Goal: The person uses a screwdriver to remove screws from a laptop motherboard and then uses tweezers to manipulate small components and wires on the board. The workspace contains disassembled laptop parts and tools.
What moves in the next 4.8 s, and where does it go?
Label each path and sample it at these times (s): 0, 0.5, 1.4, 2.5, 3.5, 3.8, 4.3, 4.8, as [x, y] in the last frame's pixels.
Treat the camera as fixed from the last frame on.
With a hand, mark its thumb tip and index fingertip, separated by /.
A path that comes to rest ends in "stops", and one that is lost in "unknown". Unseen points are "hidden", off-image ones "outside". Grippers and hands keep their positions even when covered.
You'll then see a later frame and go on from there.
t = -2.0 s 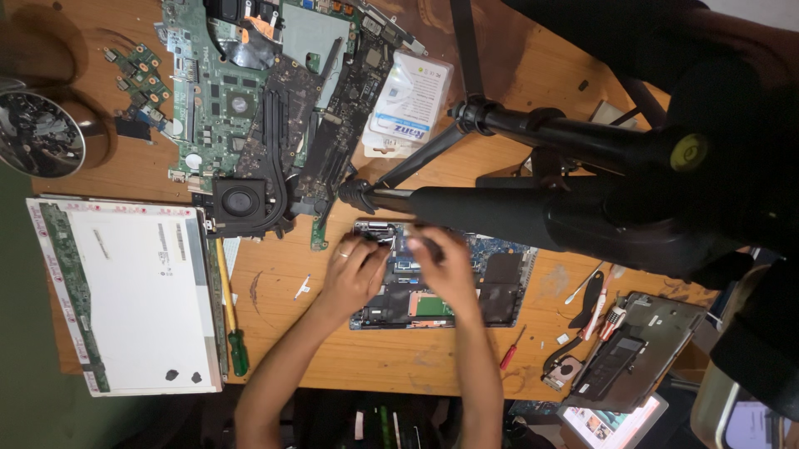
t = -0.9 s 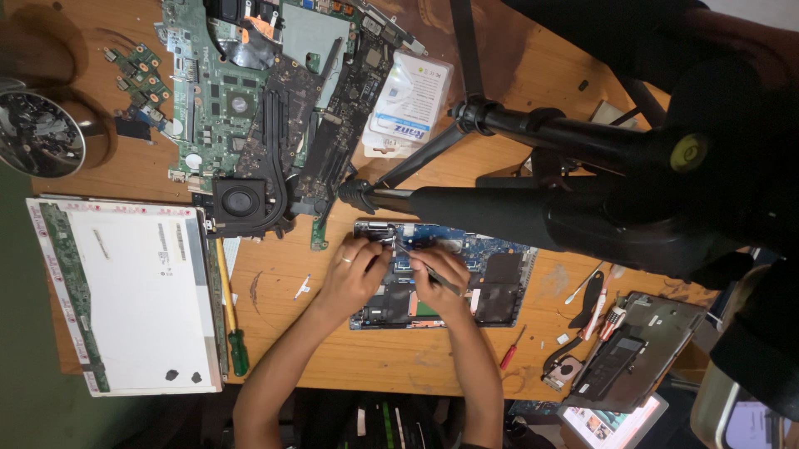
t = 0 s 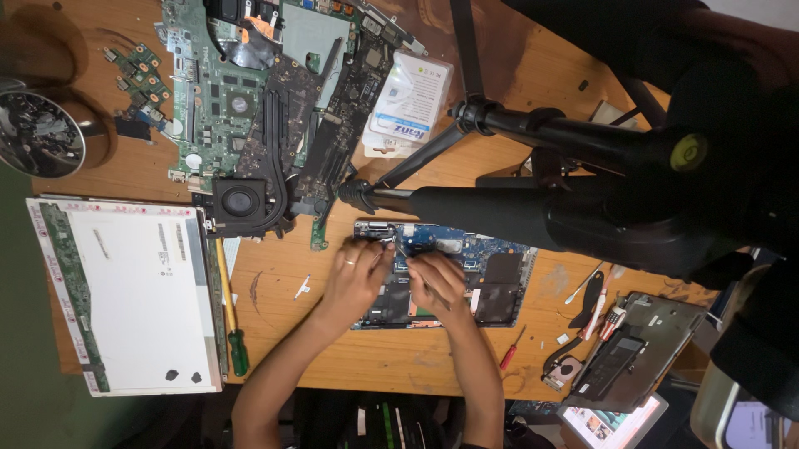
left hand: [383, 264]/[391, 246] [381, 256]/[383, 243] [383, 253]/[381, 246] [381, 246]/[380, 239] [389, 251]/[386, 240] [387, 251]/[384, 242] [381, 250]/[380, 239] [384, 263]/[388, 246]

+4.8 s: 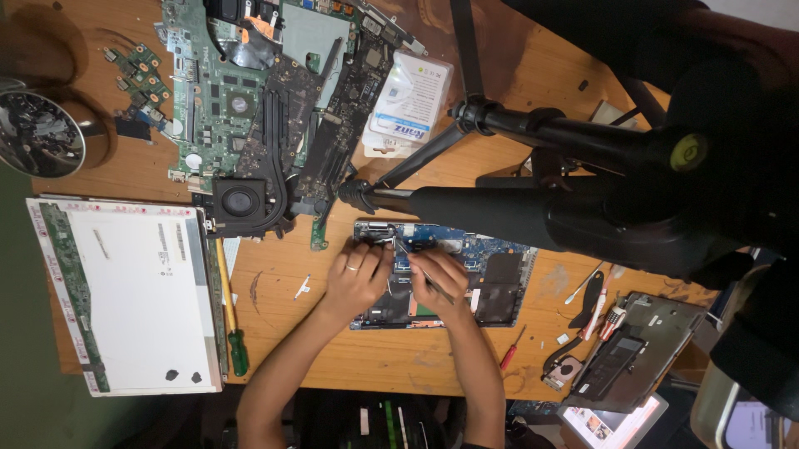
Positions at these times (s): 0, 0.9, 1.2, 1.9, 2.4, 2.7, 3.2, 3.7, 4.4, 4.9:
left hand: [383, 263]/[387, 246] [382, 266]/[384, 247] [375, 263]/[377, 249] [376, 264]/[388, 249] [381, 265]/[385, 250] [380, 251]/[374, 250] [366, 257]/[363, 255] [361, 264]/[351, 261] [363, 263]/[358, 260] [375, 275]/[373, 265]

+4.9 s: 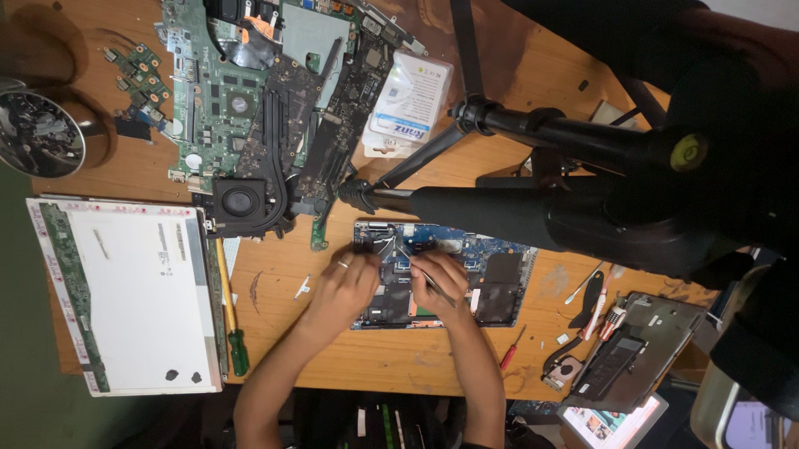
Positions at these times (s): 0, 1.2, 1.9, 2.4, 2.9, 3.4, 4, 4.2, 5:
metal tweezers: [428, 278] [427, 271] [425, 270] [426, 269] [423, 268] [422, 269] [426, 268] [427, 268] [423, 260]
left hand: [376, 275]/[374, 265] [377, 240]/[378, 235] [377, 239]/[374, 234] [378, 237]/[372, 235] [372, 248]/[376, 237] [379, 239]/[375, 233] stops

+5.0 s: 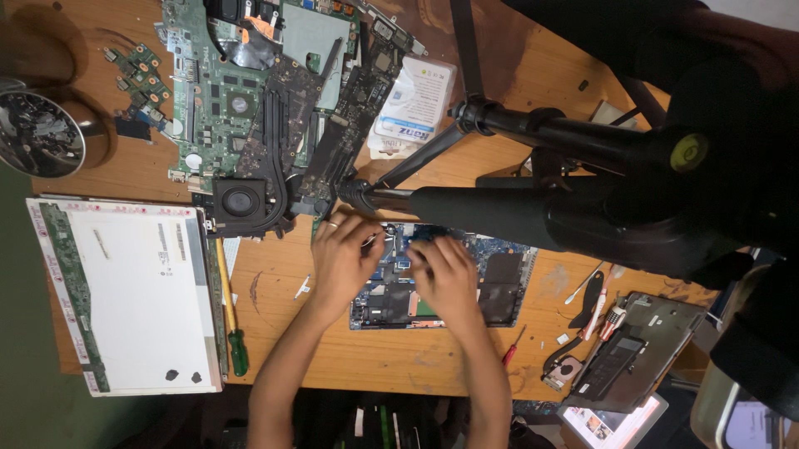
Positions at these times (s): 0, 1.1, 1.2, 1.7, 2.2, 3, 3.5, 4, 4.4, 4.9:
metal tweezers: [423, 259] [399, 228] [399, 228] [387, 231] [382, 238] [374, 239] stops
left hand: [380, 236]/[377, 231] [366, 246]/[376, 235] [366, 248]/[376, 236] [361, 252]/[367, 239] [366, 253]/[364, 245] [361, 265]/[369, 246] [362, 262]/[361, 257] [359, 267]/[367, 248] [366, 251]/[365, 243] [368, 247]/[366, 241]
right hand: [417, 257]/[421, 252] [392, 233]/[399, 227] [392, 233]/[398, 226] [394, 236]/[395, 228] [388, 241]/[394, 229] [386, 238]/[390, 225] stops

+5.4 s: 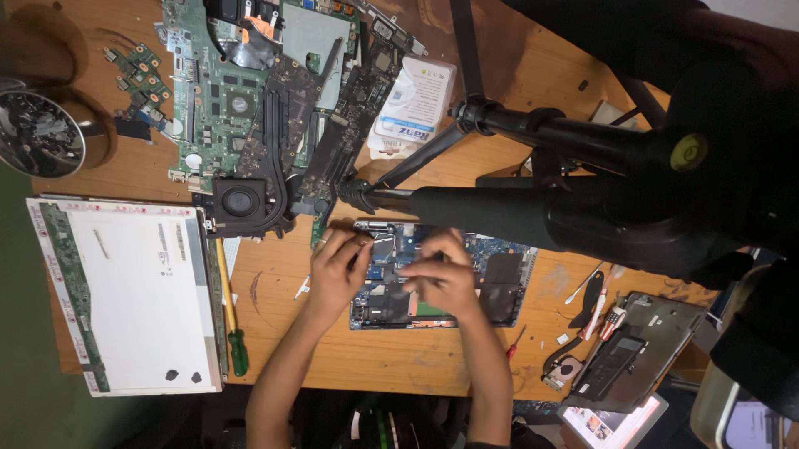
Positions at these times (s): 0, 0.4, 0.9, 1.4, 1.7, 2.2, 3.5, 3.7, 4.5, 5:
metal tweezers: [427, 262] [433, 256] [426, 251] [424, 253] [432, 256] [413, 264] [405, 253] [404, 253] [401, 249] [397, 249]
right hand: [401, 284]/[406, 272] [409, 251]/[410, 244] [402, 247]/[405, 241] [399, 250]/[401, 242] [403, 253]/[409, 244] [392, 257]/[396, 252] [378, 241]/[390, 221] stops

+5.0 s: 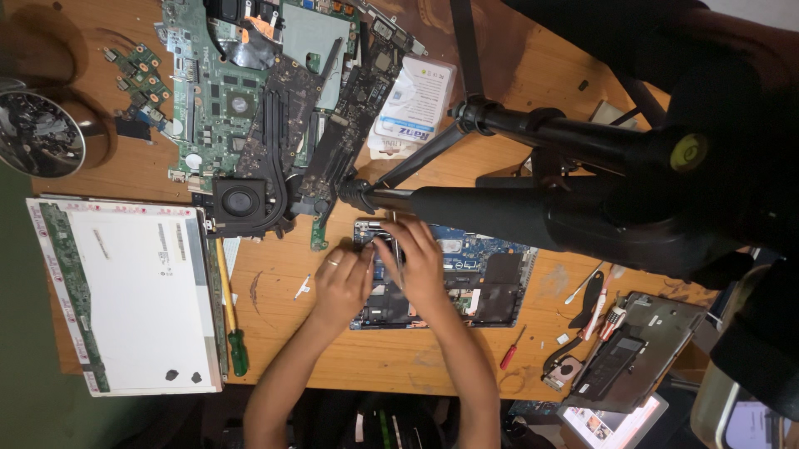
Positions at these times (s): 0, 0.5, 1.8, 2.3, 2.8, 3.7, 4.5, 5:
metal tweezers: [397, 249] [393, 247] [404, 252] [426, 257] [419, 250] [413, 240] [422, 257] [419, 244]
right hand: [374, 242]/[385, 224] [366, 244]/[379, 226] [386, 236]/[386, 224] [394, 244]/[392, 231] [389, 244]/[391, 237] [389, 246]/[409, 232] [386, 255]/[395, 239] [398, 243]/[403, 237]

